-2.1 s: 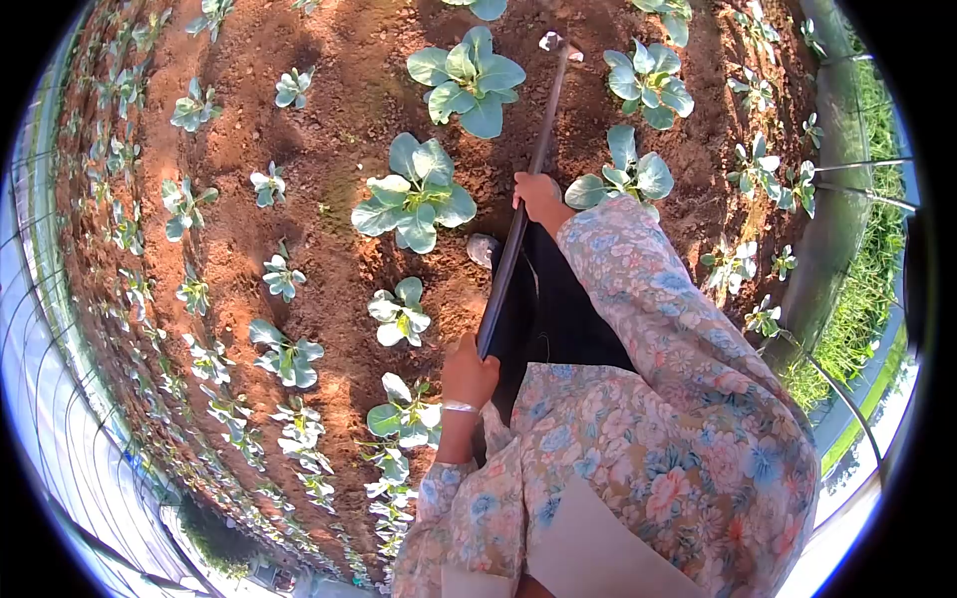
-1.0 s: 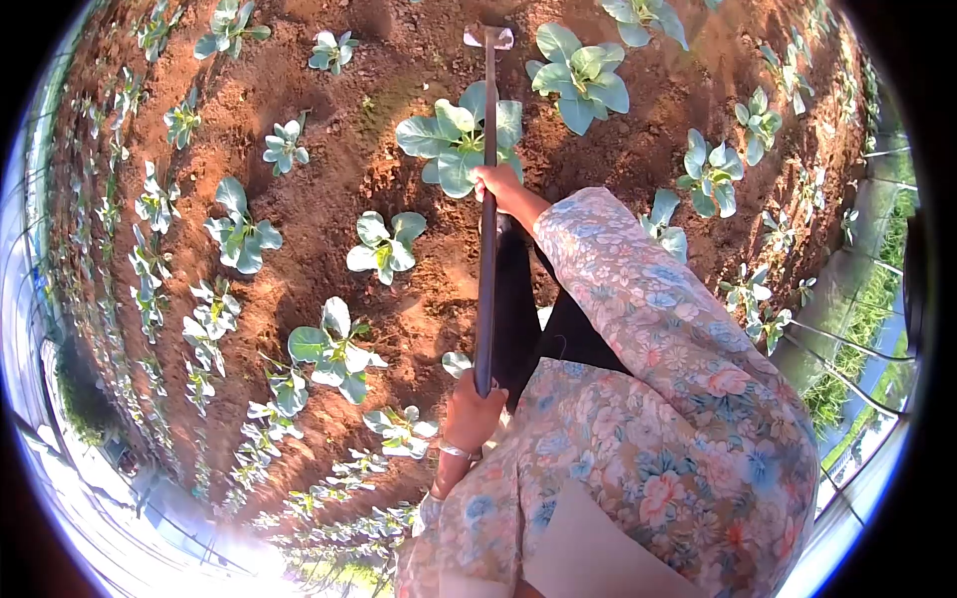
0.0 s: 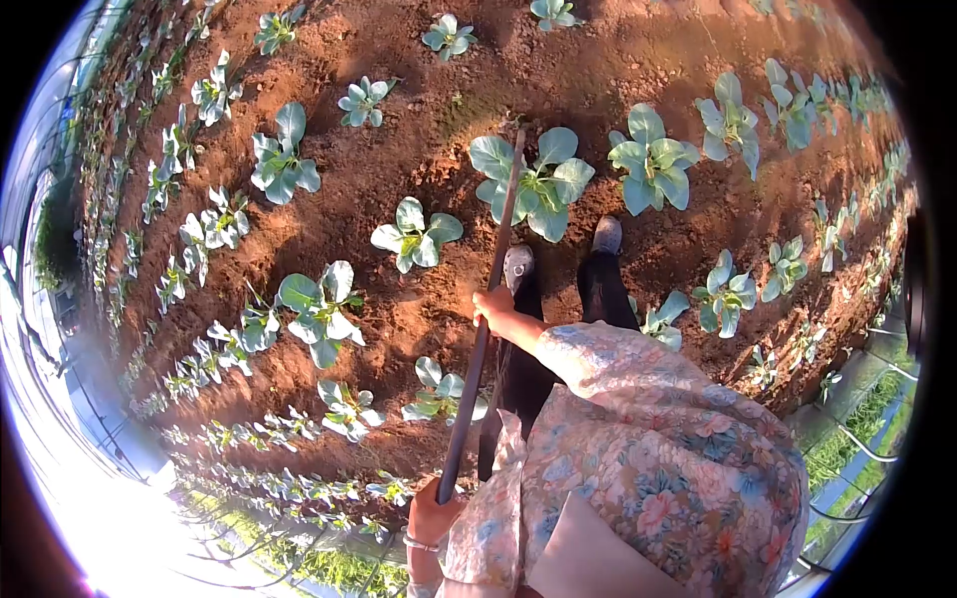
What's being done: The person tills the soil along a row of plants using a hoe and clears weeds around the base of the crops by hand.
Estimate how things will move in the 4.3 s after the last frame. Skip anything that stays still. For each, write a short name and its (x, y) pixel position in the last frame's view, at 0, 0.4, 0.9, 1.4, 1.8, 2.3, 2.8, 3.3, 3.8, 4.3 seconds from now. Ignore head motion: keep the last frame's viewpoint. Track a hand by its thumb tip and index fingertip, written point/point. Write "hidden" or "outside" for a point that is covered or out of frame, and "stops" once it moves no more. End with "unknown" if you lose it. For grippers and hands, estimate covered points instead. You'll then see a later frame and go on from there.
long-handled hoe: (495, 281) (467, 234) (487, 279) (650, 176) (636, 240) (656, 202) (711, 146) (747, 203) (784, 140) (797, 171)
left hand: (461, 498)/(450, 494) (465, 441)/(456, 440) (472, 495)/(457, 491) (637, 323)/(616, 311) (578, 482)/(555, 465) (642, 418)/(620, 409) (667, 357)/(654, 347) (755, 412)/(741, 405) (799, 263)/(788, 253) (836, 319)/(833, 314)
right hand: (474, 293)/(479, 300) (454, 244)/(460, 253) (464, 316)/(473, 321) (620, 156)/(626, 167) (606, 269)/(613, 279) (609, 212)/(611, 220) (680, 147)/(684, 155) (731, 213)/(732, 222) (758, 114)/(761, 124) (757, 167)/(757, 176)

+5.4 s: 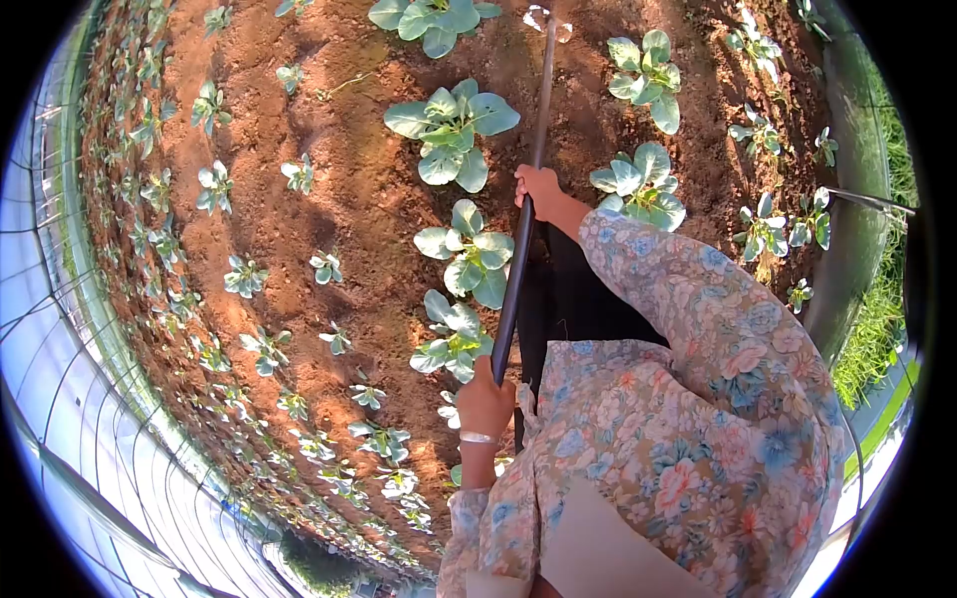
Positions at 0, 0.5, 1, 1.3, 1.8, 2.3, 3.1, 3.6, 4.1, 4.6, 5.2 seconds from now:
long-handled hoe: (528, 209) (483, 300) (553, 171) (585, 127) (556, 42) (481, 134) (503, 140) (429, 98) (463, 62) (398, 8) outside
left hand: (503, 385)/(489, 370) (449, 482)/(436, 477) (511, 380)/(495, 371) (555, 321)/(539, 304) (570, 235)/(547, 225) (450, 349)/(435, 336) (496, 373)/(481, 359) (580, 255)/(551, 260) (655, 147)/(632, 162) (582, 71)/(564, 83) outside
right hand: (513, 176)/(521, 181) (463, 304)/(468, 310) (529, 175)/(532, 184) (564, 135)/(567, 146) (536, 58)/(542, 68) (463, 156)/(467, 164) (492, 175)/(497, 179) (430, 130)/(440, 128) (482, 98)/(496, 93) (400, 33)/(414, 32) (426, 25)/(439, 27)

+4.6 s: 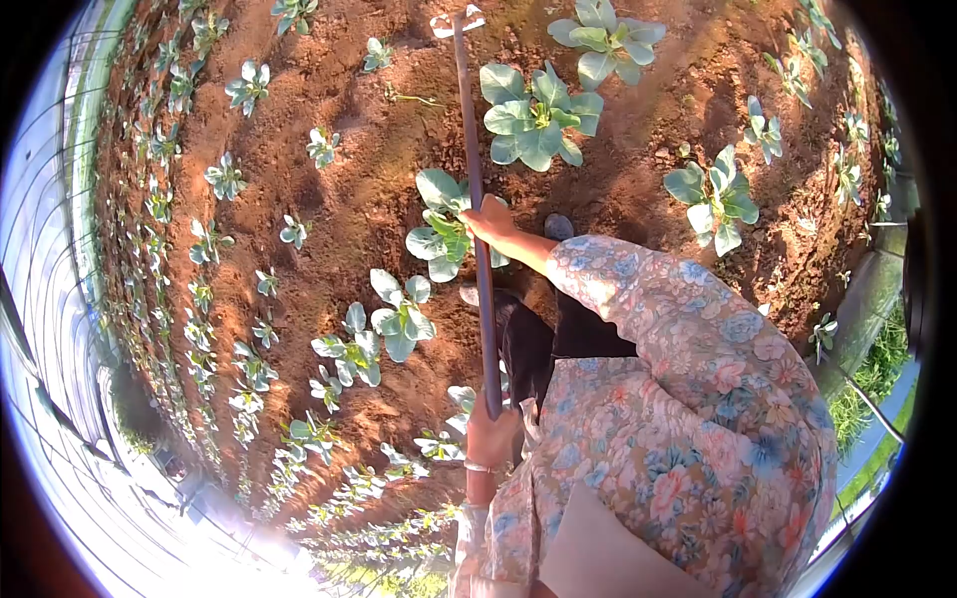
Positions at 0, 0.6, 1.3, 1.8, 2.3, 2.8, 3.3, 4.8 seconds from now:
long-handled hoe: (477, 203) (512, 231) (541, 187) (557, 87) (546, 175) (539, 190) (434, 291) hidden
left hand: (512, 409)/(502, 398) (474, 490)/(478, 463) (507, 420)/(505, 401) (572, 228)/(562, 216) (516, 397)/(512, 382) (500, 396)/(495, 384) (424, 441)/(421, 429) (277, 295)/(277, 277)
right hand: (462, 213)/(474, 221) (480, 245)/(489, 250) (513, 203)/(518, 207) (539, 64)/(543, 72) (521, 190)/(532, 195) (509, 189)/(518, 195) (426, 248)/(431, 255) (219, 375)/(216, 348)

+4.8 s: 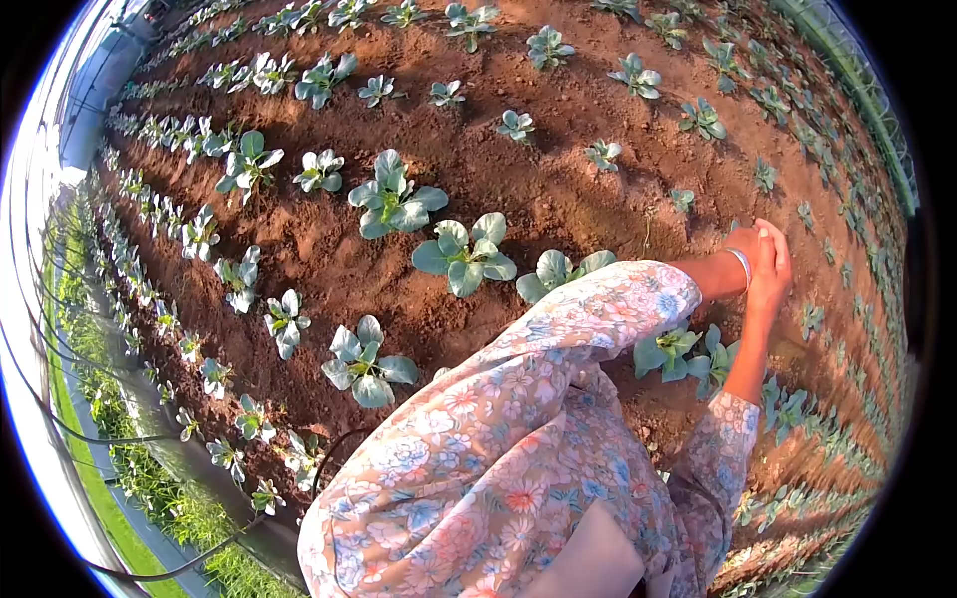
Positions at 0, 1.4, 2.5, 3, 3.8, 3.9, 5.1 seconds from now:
long-handled hoe: hidden hidden (607, 321) (623, 333) (676, 302) (685, 298) (692, 429)
left hand: (764, 269)/(759, 261) (776, 265)/(773, 247) (586, 364)/(593, 347) (557, 396)/(562, 373) (500, 381)/(499, 364) (499, 372)/(496, 356) (674, 422)/(669, 416)
right hand: (766, 231)/(763, 222) (762, 239)/(749, 228) (615, 295)/(613, 299) (618, 298)/(623, 315) (631, 294)/(630, 306) (636, 292)/(632, 302) (680, 401)/(674, 404)

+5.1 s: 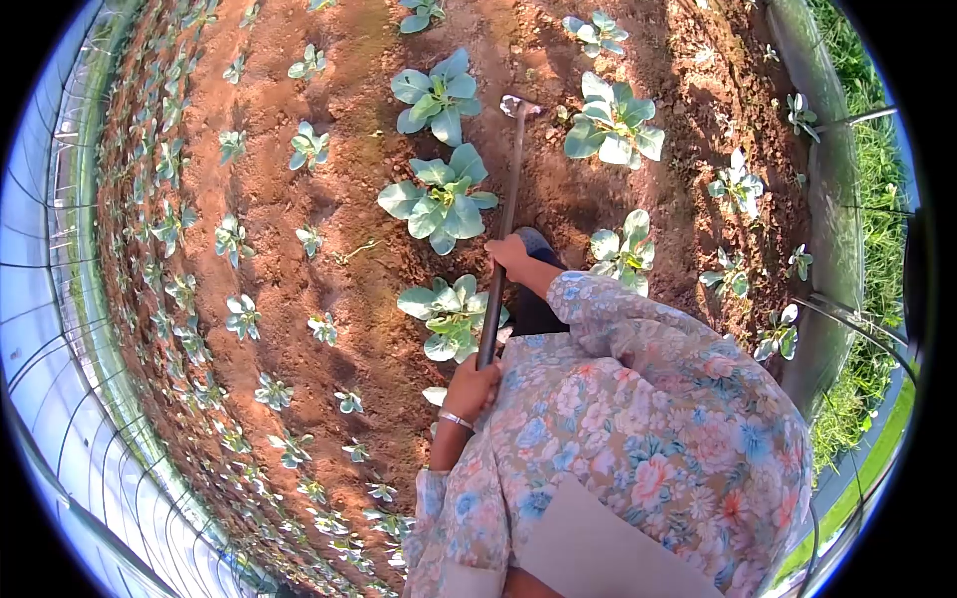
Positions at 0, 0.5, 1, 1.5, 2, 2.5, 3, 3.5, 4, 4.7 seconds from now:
long-handled hoe: (505, 232) (513, 179) (485, 264) (480, 311) (526, 167) (527, 194) (546, 240) (557, 323) (636, 271) (642, 206)
left hand: (496, 361)/(493, 362) (505, 336)/(492, 327) (476, 393)/(476, 389) (474, 456)/(473, 446) (538, 298)/(523, 291) (519, 362)/(505, 349) (530, 399)/(521, 389) (494, 477)/(492, 463) (522, 398)/(516, 385) (543, 292)/(537, 271)
right hand: (485, 237)/(491, 249) (494, 185)/(502, 196) (471, 265)/(470, 280) (464, 319)/(470, 321) (511, 180)/(517, 186) (510, 201)/(514, 206) (531, 244)/(530, 253) (531, 323)/(531, 330) (608, 262)/(611, 269) (610, 208)/(608, 215)

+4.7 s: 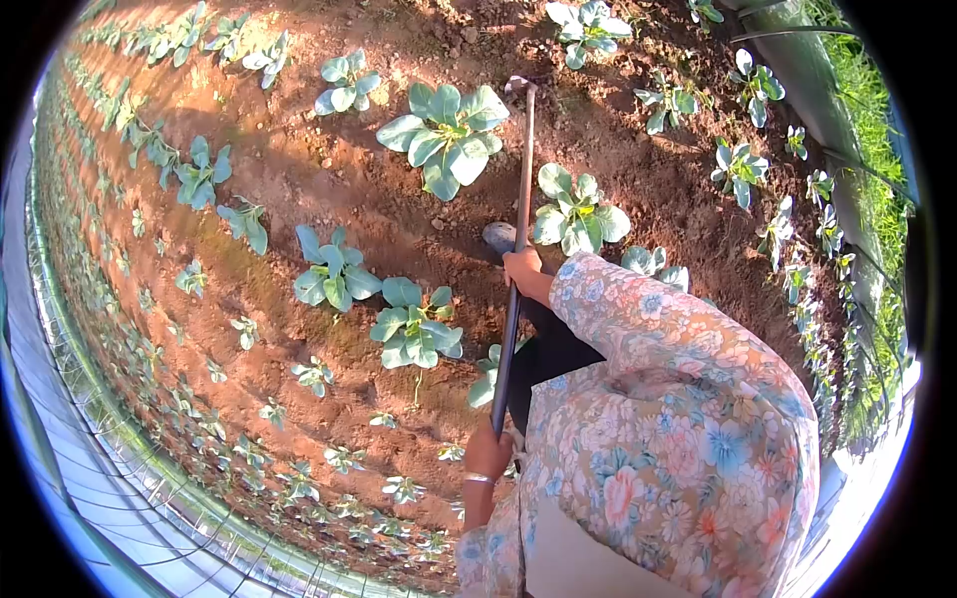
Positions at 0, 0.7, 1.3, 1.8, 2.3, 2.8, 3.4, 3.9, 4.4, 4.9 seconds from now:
long-handled hoe: (520, 242) (527, 226) (532, 195) (457, 253) (464, 213) (455, 95) (494, 124) (510, 128) (543, 50) (533, 80)
left hand: (503, 434)/(488, 422) (465, 414)/(451, 396) (393, 347)/(386, 331) (318, 397)/(314, 380) (358, 365)/(352, 354) (429, 300)/(412, 284) (455, 315)/(439, 300) (455, 317)/(440, 300) (521, 159)/(511, 156) (478, 225)/(471, 219)
right hand: (505, 258)/(508, 270) (500, 238)/(503, 247) (506, 197)/(498, 208) (420, 263)/(422, 270) (446, 216)/(445, 220) (442, 100)/(444, 109) (482, 128)/(479, 140) (493, 134)/(492, 144) (520, 76)/(522, 81) (503, 119)/(504, 123)

